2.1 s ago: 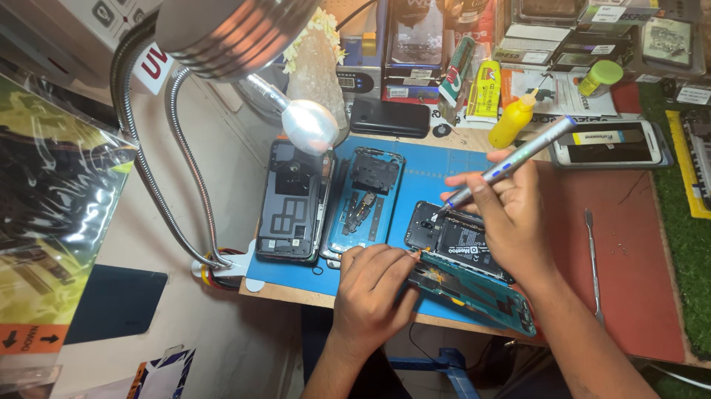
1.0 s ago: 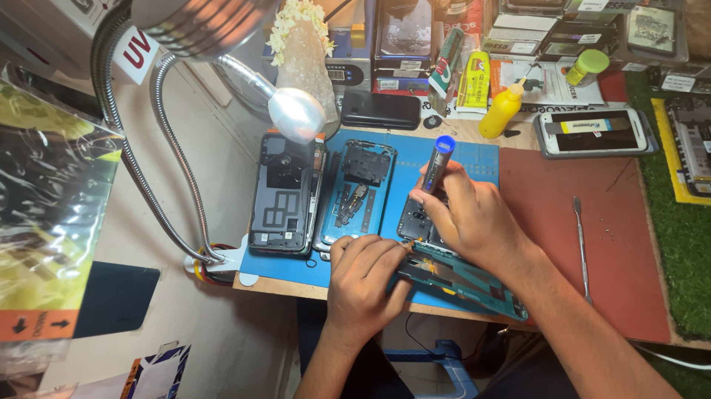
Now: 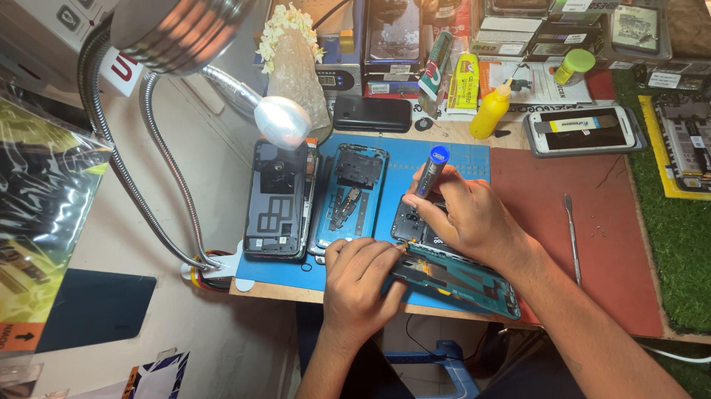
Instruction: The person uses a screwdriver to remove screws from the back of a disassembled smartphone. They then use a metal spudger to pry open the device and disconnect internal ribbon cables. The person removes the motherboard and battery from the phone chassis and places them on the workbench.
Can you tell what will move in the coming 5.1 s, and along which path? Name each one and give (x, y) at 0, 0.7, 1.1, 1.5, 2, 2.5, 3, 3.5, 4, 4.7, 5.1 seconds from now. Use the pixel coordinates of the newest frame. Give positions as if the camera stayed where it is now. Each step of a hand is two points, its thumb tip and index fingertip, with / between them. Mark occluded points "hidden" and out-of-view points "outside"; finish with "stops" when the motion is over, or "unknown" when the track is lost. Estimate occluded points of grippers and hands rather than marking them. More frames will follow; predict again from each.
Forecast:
silver electric screwdriver with blue cap: (428, 180) (638, 167) outside outside (672, 178) (402, 171) (381, 193) (400, 154) (433, 136) (529, 202) (508, 177)
right hand: (410, 205)/(424, 190) (590, 174)/(589, 161) outside/(656, 223) outside/(648, 222) (650, 202)/(633, 214) (430, 199)/(431, 180) (427, 205)/(430, 185) (430, 182)/(430, 171) (459, 164)/(467, 173) (531, 220)/(550, 210) (579, 246)/(586, 240)

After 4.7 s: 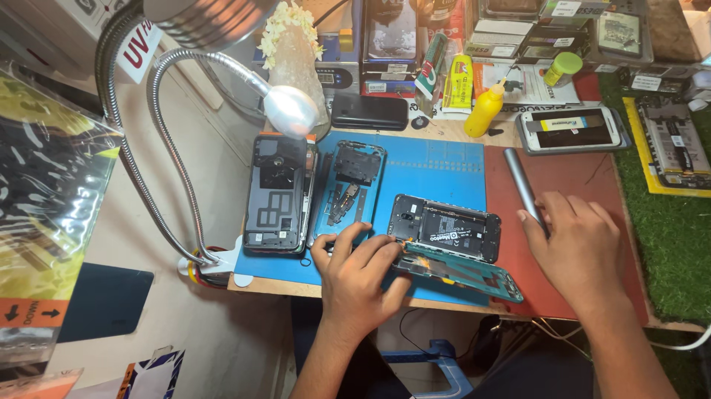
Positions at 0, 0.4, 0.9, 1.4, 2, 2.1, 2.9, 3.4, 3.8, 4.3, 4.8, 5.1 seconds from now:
silver electric screwdriver with blue cap: (526, 194) (502, 164) stops
metal spudger: (571, 235) (568, 235) (595, 246) (559, 199) (490, 189) (485, 202) (488, 191) (490, 196) (491, 196) (487, 200) (475, 203) (474, 206)
right hand: (524, 216)/(542, 206) (570, 241)/(576, 235) (604, 232)/(606, 225) (598, 186)/(572, 212) (489, 203)/(471, 209) (477, 217)/(469, 220) (477, 196)/(468, 202) (486, 202)/(495, 201) (490, 199)/(517, 192) (493, 202)/(503, 201) (488, 209)/(492, 211) (485, 212)/(489, 215)

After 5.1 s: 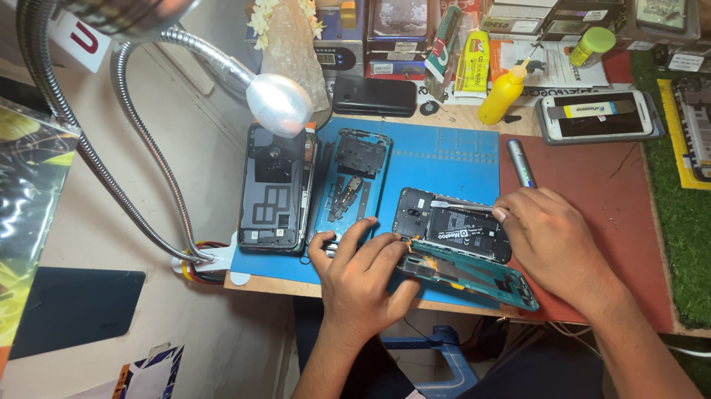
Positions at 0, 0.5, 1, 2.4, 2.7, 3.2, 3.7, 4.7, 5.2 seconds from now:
metal spudger: (489, 208) (490, 207) (487, 209) (556, 179) (602, 227) stops
right hand: (500, 212)/(503, 214) (501, 213)/(508, 216) (497, 213)/(499, 215) (532, 213)/(532, 201) (441, 194)/(428, 180) (428, 194)/(423, 177) (437, 191)/(431, 176) (439, 189)/(439, 184) (440, 205)/(434, 188)

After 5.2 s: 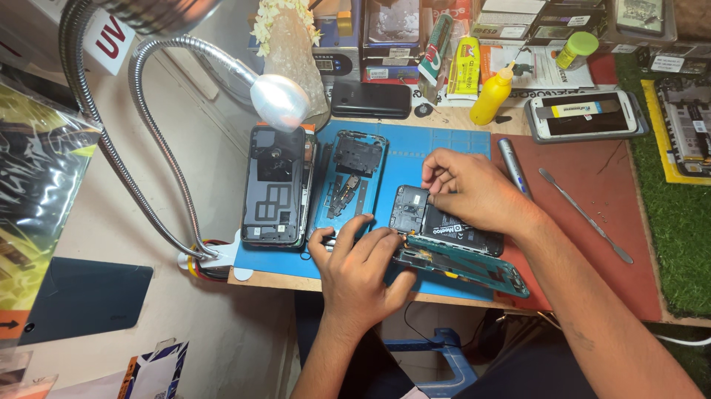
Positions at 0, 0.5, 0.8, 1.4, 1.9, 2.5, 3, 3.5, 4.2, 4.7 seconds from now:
black plastic motherboard cover: (410, 208) (410, 208) (411, 208) (410, 208) (410, 209) (410, 209) (412, 210) (412, 218) (412, 220) (411, 227)
right hand: (433, 200)/(427, 184) (433, 200)/(427, 184) (431, 202)/(429, 185) (429, 200)/(422, 186) (417, 199)/(415, 188) (422, 197)/(419, 190) (418, 206)/(405, 187) (420, 223)/(409, 206) (432, 244)/(417, 214) (428, 236)/(422, 222)

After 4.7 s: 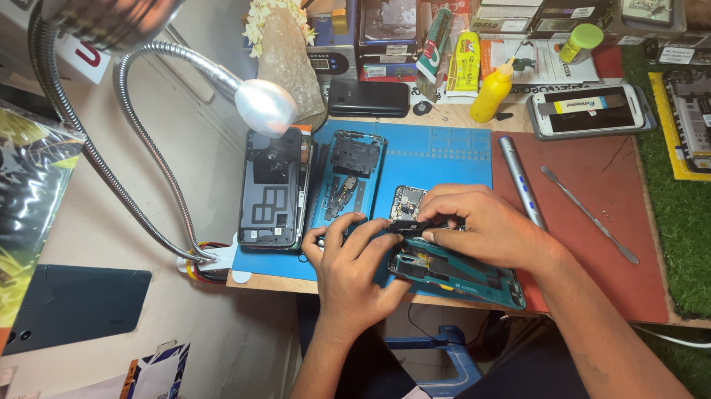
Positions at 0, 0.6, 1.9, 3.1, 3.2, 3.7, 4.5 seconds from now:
teal phone back cover: (458, 276) (457, 277) (452, 284) (453, 282) (453, 282) (453, 289) (451, 289)
black plastic motherboard cover: (409, 228) (411, 248) (404, 262) stops
left hand: (409, 269)/(394, 242) (409, 271)/(401, 242) (405, 274)/(398, 247) (405, 278)/(399, 249) (406, 278)/(398, 247) (405, 277)/(398, 247) (400, 281)/(400, 249)
right hand: (426, 238)/(421, 223) (432, 241)/(424, 229) (420, 238)/(406, 229) (427, 228)/(416, 222) (424, 234)/(412, 227) (422, 242)/(409, 232) (421, 241)/(404, 227)

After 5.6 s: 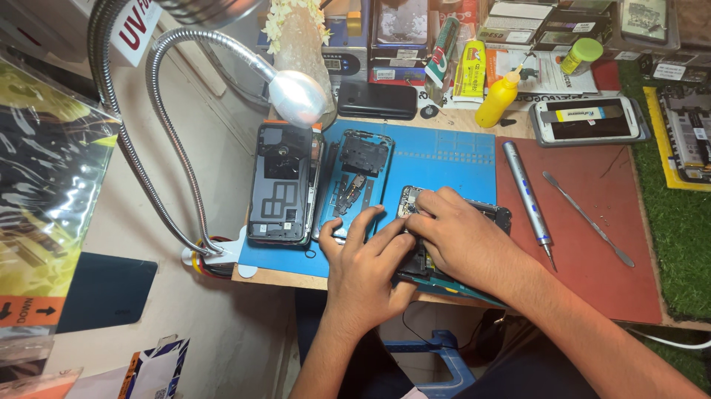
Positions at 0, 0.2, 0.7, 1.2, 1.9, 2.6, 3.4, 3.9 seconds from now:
right hand: (420, 240)/(411, 225) (419, 239)/(412, 225) (430, 240)/(428, 221) (426, 236)/(425, 219) (423, 238)/(424, 214) (435, 216)/(430, 202) (428, 220)/(421, 202) (429, 223)/(422, 205)

